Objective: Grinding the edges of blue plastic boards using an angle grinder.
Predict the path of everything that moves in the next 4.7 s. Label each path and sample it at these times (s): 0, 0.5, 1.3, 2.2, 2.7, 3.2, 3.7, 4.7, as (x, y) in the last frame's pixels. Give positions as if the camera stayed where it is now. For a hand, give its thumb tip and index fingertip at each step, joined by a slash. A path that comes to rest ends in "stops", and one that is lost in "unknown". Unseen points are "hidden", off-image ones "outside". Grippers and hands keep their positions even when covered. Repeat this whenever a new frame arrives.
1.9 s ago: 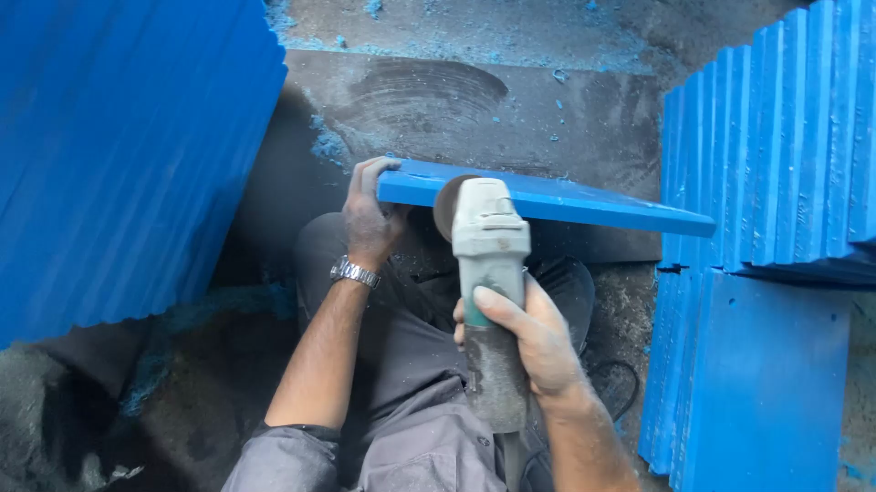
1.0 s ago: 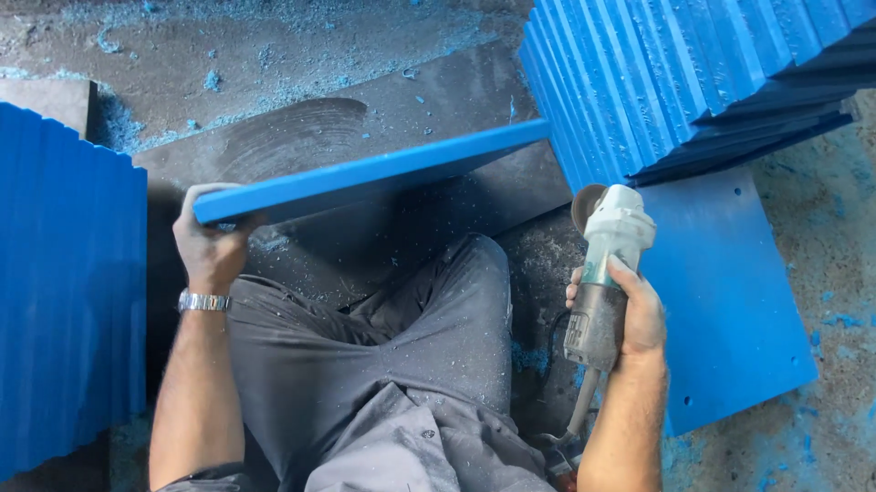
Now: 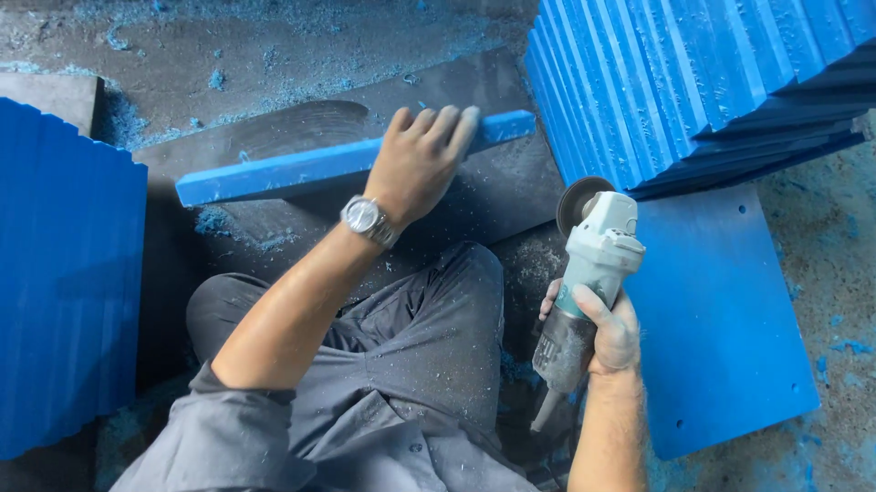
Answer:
angle grinder: (586, 284) (562, 244) (499, 258) (537, 256) (517, 269) (328, 315) (422, 295) (470, 292)
blue plastic board with corner holes: (353, 167) (348, 202) (346, 206) (350, 205) (344, 209) (354, 205) stops
left hand: (456, 146)/(466, 109) (281, 231)/(168, 225) (275, 232)/(183, 229) (282, 232)/(199, 224) (276, 237)/(204, 222) (253, 239)/(202, 226) (266, 243)/(210, 224) (265, 242)/(206, 225)
right hand: (578, 292)/(570, 265) (549, 253)/(549, 224) (474, 284)/(479, 259) (515, 271)/(512, 250) (508, 277)/(505, 247) (303, 354)/(317, 292) (401, 322)/(405, 287) (453, 306)/(451, 277)

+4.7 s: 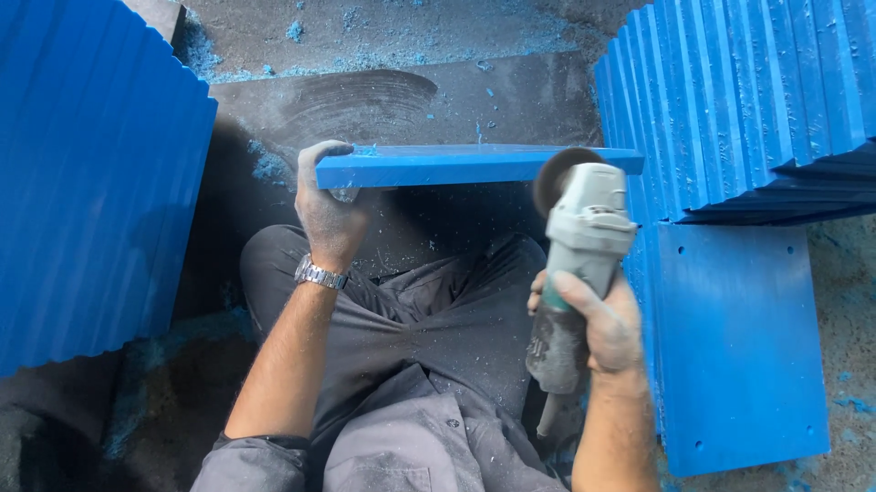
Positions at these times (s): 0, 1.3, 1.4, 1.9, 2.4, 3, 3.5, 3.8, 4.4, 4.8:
angle grinder: (578, 271) (464, 270) (505, 278) (383, 316) (591, 306) (683, 331) (659, 330) (653, 321) (644, 318) (648, 301)
blue plastic board with corner holes: (476, 164) (487, 166) (475, 165) (475, 164) (479, 182) (481, 109) (445, 80) (452, 127) (498, 136) (494, 156)
left hand: (377, 178)/(339, 145) (383, 189)/(341, 152) (384, 189)/(342, 153) (386, 198)/(349, 164) (386, 202)/(358, 172) (382, 115)/(356, 80) (564, 36)/outside (589, 124)/(604, 109) (477, 145)/(468, 97) (371, 165)/(343, 125)
right hand: (561, 279)/(557, 253) (434, 306)/(446, 267) (484, 298)/(481, 274) (375, 342)/(376, 297) (594, 309)/(568, 287) (705, 325)/(669, 312) (675, 323)/(647, 315) (664, 315)/(639, 299) (648, 314)/(632, 289) (656, 304)/(639, 279)

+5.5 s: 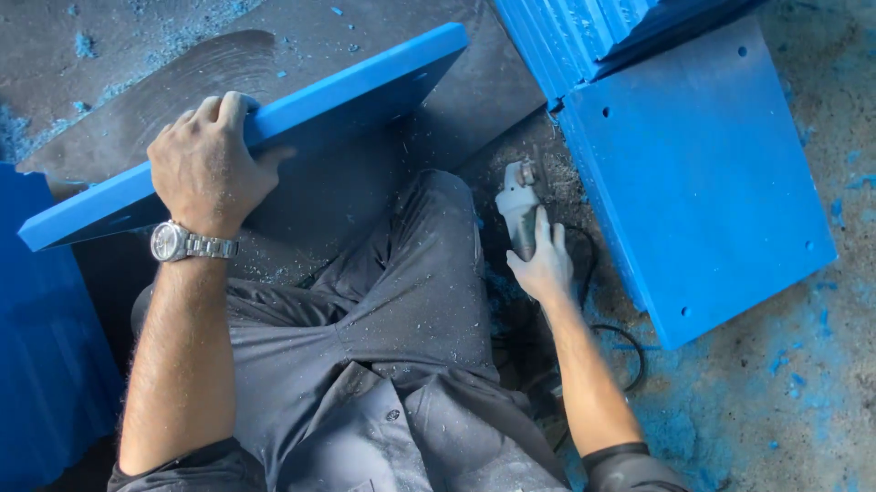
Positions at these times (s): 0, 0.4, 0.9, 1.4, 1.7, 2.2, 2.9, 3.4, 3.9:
angle grinder: (521, 219) (526, 197) (522, 199) (520, 280) stops
blue plastic board with corner holes: (281, 144) (292, 129) (294, 125) (284, 151) (326, 193) (326, 213) (143, 198) outside outside
left hand: (292, 153)/(248, 118) (290, 153)/(251, 119) (291, 147)/(256, 116) (314, 159)/(278, 128) (340, 236)/(308, 204) (202, 236)/(202, 254) outside outside outside
right hand: (507, 254)/(545, 204) (516, 242)/(534, 202) (516, 249)/(525, 207) (476, 199)/(492, 186) (430, 147)/(424, 143) (427, 189)/(428, 167) (453, 170)/(424, 144) outside outside

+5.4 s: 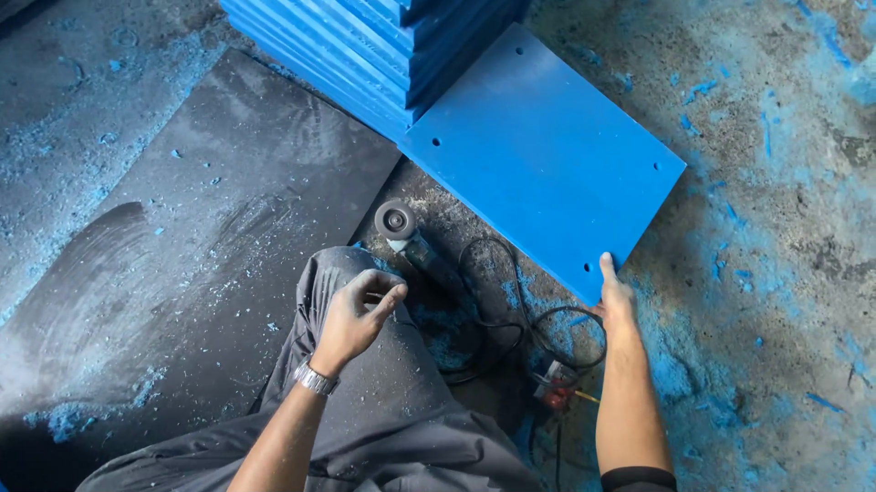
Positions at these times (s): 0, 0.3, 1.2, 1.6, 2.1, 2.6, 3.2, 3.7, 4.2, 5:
blue plastic board with corner holes: (545, 157) (542, 156) (562, 234) (539, 287) (220, 387) (137, 354) (108, 339) (179, 289) (139, 245) (50, 308)
left hand: (401, 292)/(397, 289) (422, 240)/(417, 241) (409, 87)/(431, 115) (358, 184)/(387, 203) outside outside outside (5, 253)/outside (59, 252)/outside outside
right hand: (605, 257)/(599, 280) (589, 253)/(594, 278) (684, 348)/(648, 369) (710, 383)/(650, 364) (512, 234)/(482, 253) (255, 199)/(262, 223) (138, 180)/(157, 205) (154, 235)/(143, 224) (160, 220)/(210, 189) (182, 189)/(181, 165)

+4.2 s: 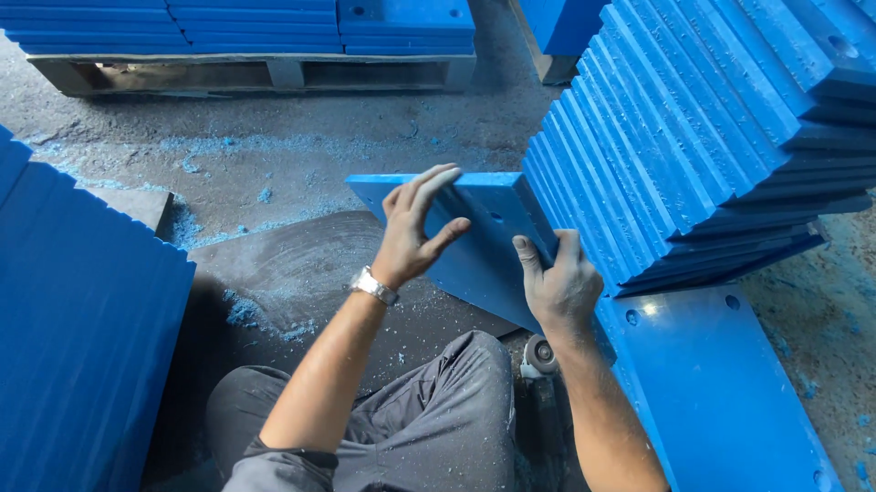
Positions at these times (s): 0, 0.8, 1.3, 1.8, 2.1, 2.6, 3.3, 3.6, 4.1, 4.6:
angle grinder: (541, 390) (541, 390) (541, 390) (541, 390) (541, 390) (570, 393) (645, 377) (627, 365) (623, 360) (560, 355)
blue plastic board with corner holes: (465, 239) (384, 235) (404, 284) (420, 278) (416, 288) (422, 301) stops
left hand: (468, 226)/(454, 172) (361, 244)/(357, 215) (421, 294)/(414, 272) (444, 289)/(426, 271) (438, 299)/(418, 275) (441, 307)/(424, 286) stops
right hand: (516, 245)/(549, 246) (519, 228)/(527, 213) (516, 271)/(521, 253) (594, 430)/(605, 431) (557, 447)/(594, 440) (555, 414)/(589, 412) (654, 407)/(627, 377) (607, 385)/(618, 357) (604, 373)/(617, 349) (539, 382)/(561, 351)

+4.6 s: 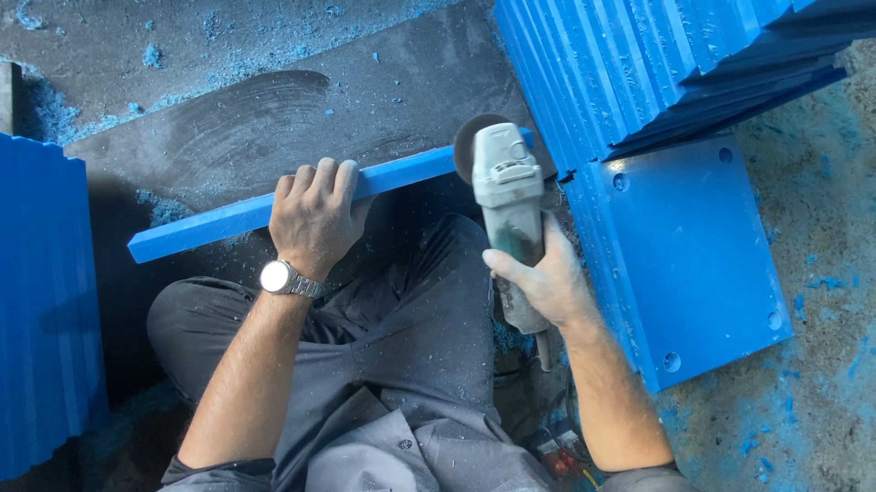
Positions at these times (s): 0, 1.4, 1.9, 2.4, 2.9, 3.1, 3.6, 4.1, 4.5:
angle grinder: (509, 221) (329, 276) (358, 273) (263, 311) (131, 358) (193, 346) (144, 365) (196, 408) (177, 405)
blue plastic board with corner holes: (333, 191) (336, 189) (321, 182) (315, 189) (323, 199) (316, 195) (328, 199) (340, 208) (345, 200)
left hand: (368, 192)/(347, 169) (232, 233)/(152, 222) (217, 238)/(154, 226) (212, 244)/(144, 231) (210, 242)/(155, 227) (214, 244)/(151, 228) (214, 247)/(157, 231) (225, 252)/(164, 239) (230, 255)/(178, 238)
right hand: (488, 255)/(510, 216) (355, 296)/(378, 247) (393, 280)/(415, 238) (320, 314)/(348, 265) (211, 368)/(238, 282) (272, 344)/(299, 281) (226, 367)/(245, 292) (317, 365)/(319, 330) (233, 394)/(256, 345)

